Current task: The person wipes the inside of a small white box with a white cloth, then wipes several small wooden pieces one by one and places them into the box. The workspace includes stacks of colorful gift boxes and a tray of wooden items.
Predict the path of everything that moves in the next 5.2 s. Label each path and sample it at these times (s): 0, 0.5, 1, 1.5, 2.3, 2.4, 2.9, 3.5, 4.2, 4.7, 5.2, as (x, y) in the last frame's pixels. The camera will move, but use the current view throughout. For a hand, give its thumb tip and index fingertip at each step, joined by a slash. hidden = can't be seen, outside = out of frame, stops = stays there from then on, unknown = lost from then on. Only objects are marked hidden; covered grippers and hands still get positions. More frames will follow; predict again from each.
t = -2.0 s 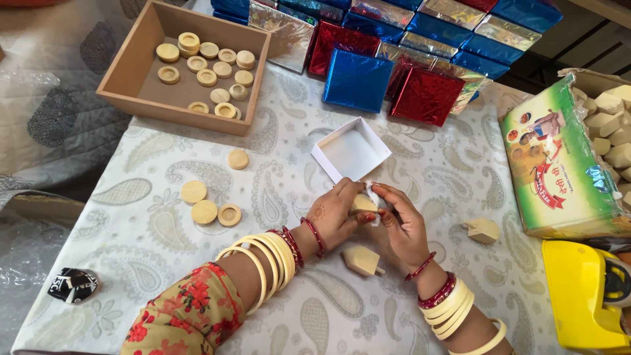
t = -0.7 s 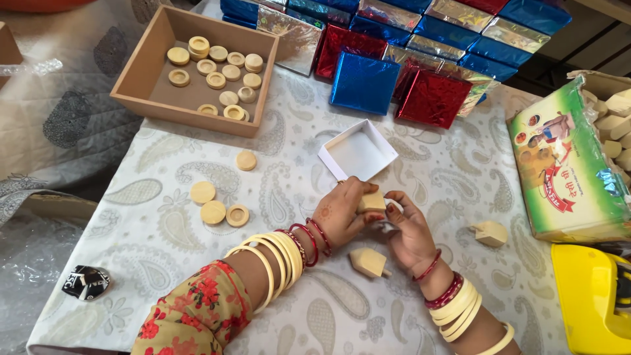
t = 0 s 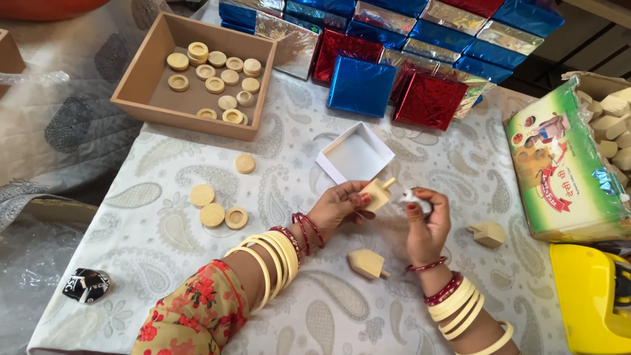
wooden spinning top: (375, 195) (372, 198) (365, 196) (362, 202) (362, 204) (365, 204) (359, 216) (362, 214) (362, 214) (368, 211) (364, 217)
small white cloth: (413, 200) (392, 206) (380, 205) (385, 202) (383, 210) (391, 205) (379, 216) (382, 215) (383, 211) (384, 204) (381, 212)
left hand: (364, 193)/(373, 190) (370, 208)/(379, 200) (370, 213)/(375, 190) (376, 220)/(364, 193) (375, 224)/(363, 195) (376, 225)/(364, 194) (366, 225)/(366, 200) (360, 222)/(363, 199) (356, 223)/(360, 199) (356, 215)/(363, 200) (361, 226)/(359, 202)
right hand: (410, 205)/(417, 197) (388, 213)/(392, 203) (380, 212)/(381, 201) (385, 206)/(385, 196) (379, 211)/(379, 201) (383, 207)/(384, 197) (374, 216)/(374, 205) (374, 219)/(372, 211) (378, 213)/(379, 208) (383, 206)/(379, 198) (375, 217)/(373, 208)

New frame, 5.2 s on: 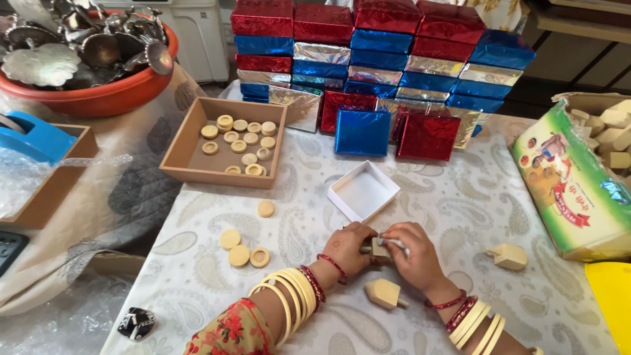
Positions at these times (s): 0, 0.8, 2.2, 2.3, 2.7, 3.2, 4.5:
wooden spinning top: (380, 249) (383, 246) (384, 250) (383, 251) (387, 255) (392, 244) (393, 250)
small white cloth: (392, 243) (396, 236) (394, 241) (394, 243) (390, 245) (411, 237) (401, 240)
left hand: (377, 258)/(374, 236) (384, 260)/(375, 235) (377, 245)/(365, 247) (377, 250)/(367, 253) (371, 255)/(370, 249) (377, 248)/(370, 245) (379, 246)/(373, 243)
right hand: (388, 248)/(385, 239) (393, 238)/(389, 232) (393, 244)/(392, 235) (392, 244)/(391, 236) (396, 252)/(391, 243) (405, 237)/(402, 235) (404, 244)/(399, 236)

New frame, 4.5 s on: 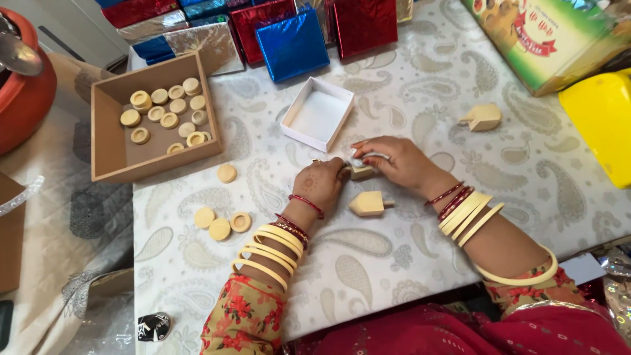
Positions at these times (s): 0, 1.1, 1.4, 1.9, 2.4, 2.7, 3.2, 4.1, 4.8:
wooden spinning top: (362, 170) (326, 108) (333, 105) (329, 109) stops
wooden spinning top: (367, 204) (367, 204) (367, 204) (367, 204) (352, 167) (347, 169) (358, 167) (357, 171) (356, 166)
small white cloth: (363, 158) (372, 154) (366, 157) (373, 155) (374, 138) (356, 173) (382, 151) (375, 160) (389, 152)
left hand: (346, 171)/(340, 170) (316, 116)/(324, 98) (320, 109)/(328, 87) (364, 162)/(358, 136) (360, 175)/(347, 144) (354, 180)/(350, 150) (360, 180)/(351, 150) (358, 186)/(355, 158) (358, 167)/(349, 154)
right hand: (367, 161)/(359, 154) (378, 158)/(373, 148) (372, 159)/(367, 149) (373, 157)/(369, 149) (372, 145)/(369, 132) (355, 178)/(347, 168) (381, 152)/(380, 145) (372, 164)/(368, 158) (386, 154)/(380, 144)

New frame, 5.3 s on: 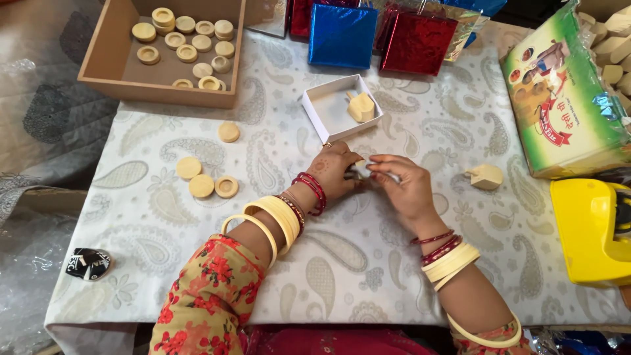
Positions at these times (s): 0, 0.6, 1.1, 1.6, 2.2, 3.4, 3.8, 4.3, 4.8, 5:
wooden spinning top: (359, 171) (365, 170) (365, 168) (360, 168) (369, 165) (363, 164) (360, 167) (367, 166) (372, 172) (372, 168)
small white cloth: (369, 172) (397, 163) (381, 163) (361, 172) (395, 168) (369, 171) (377, 170) (390, 166) (378, 165) (378, 168)
right hand: (376, 174)/(371, 166) (395, 166)/(394, 158) (383, 166)/(380, 158) (363, 179)/(357, 170) (394, 163)/(390, 156) (378, 175)/(373, 166) (383, 175)/(377, 169) (388, 168)/(386, 158) (387, 164)/(380, 154) (388, 169)/(382, 160)

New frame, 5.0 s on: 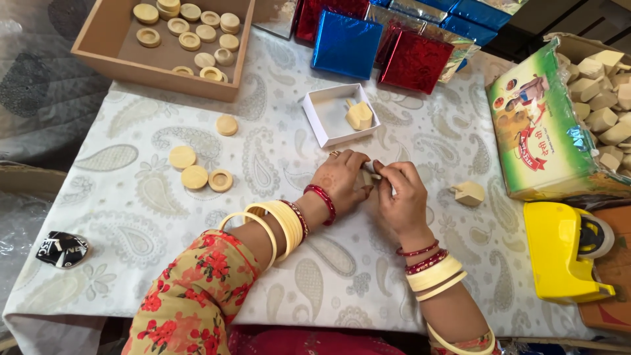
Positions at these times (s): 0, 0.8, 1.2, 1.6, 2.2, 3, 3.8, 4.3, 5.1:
wooden spinning top: (368, 176) (371, 170) (373, 166) (368, 168) (362, 169) (356, 178) (357, 175) (358, 184) (364, 178)
small white cloth: (376, 176) hidden hidden (375, 170) (379, 170) (376, 174) (375, 177) (368, 173) (394, 170)
left hand: (368, 189)/(365, 160) (366, 188)/(365, 143) (368, 189)/(362, 142) (369, 194)/(373, 155) (368, 183)/(364, 154) (351, 166)/(349, 162) (343, 168)/(341, 162) (346, 173)/(354, 164) (356, 183)/(367, 168)
right hand: (385, 177)/(380, 168) (372, 171)/(373, 168) (378, 185)/(374, 179) (388, 180)/(378, 173) (386, 179)/(382, 170) (370, 187)/(373, 181) (379, 187)/(374, 184) (369, 182)/(368, 161) (390, 175)/(386, 159)

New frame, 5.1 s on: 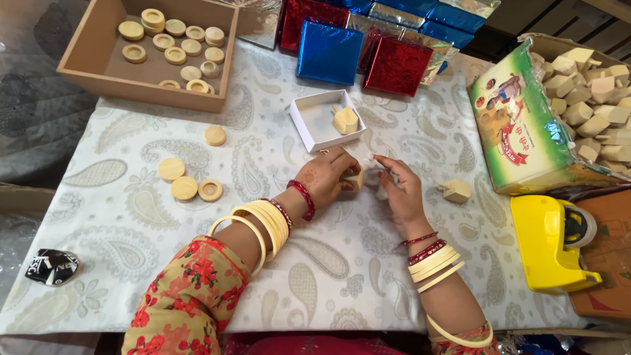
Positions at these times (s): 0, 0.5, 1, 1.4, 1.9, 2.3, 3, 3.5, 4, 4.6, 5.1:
wooden spinning top: (353, 178) (349, 174) (349, 180) (349, 177) (344, 174) (321, 121) (322, 130) (320, 149) (318, 144) (314, 137) hidden
small white cloth: (383, 170) (371, 179) (366, 185) (359, 184) (364, 190) stops
small white open box: (327, 120) (327, 120) (327, 120) (327, 120) (327, 120) (327, 120) (335, 141) stops
left hand: (346, 183)/(355, 168) (351, 188)/(347, 153) (344, 191)/(352, 149) (353, 195)/(357, 150) (352, 186)/(350, 144) (320, 134)/(327, 112) (319, 140)/(333, 117) (324, 149)/(325, 147) (313, 149)/(324, 142) (313, 148)/(325, 124) (334, 155)/(332, 139)
right hand: (378, 174)/(374, 158) (365, 184)/(365, 181) (367, 183)/(360, 170) (358, 187)/(354, 170) (362, 192)/(361, 185) (360, 190)/(359, 183) stops

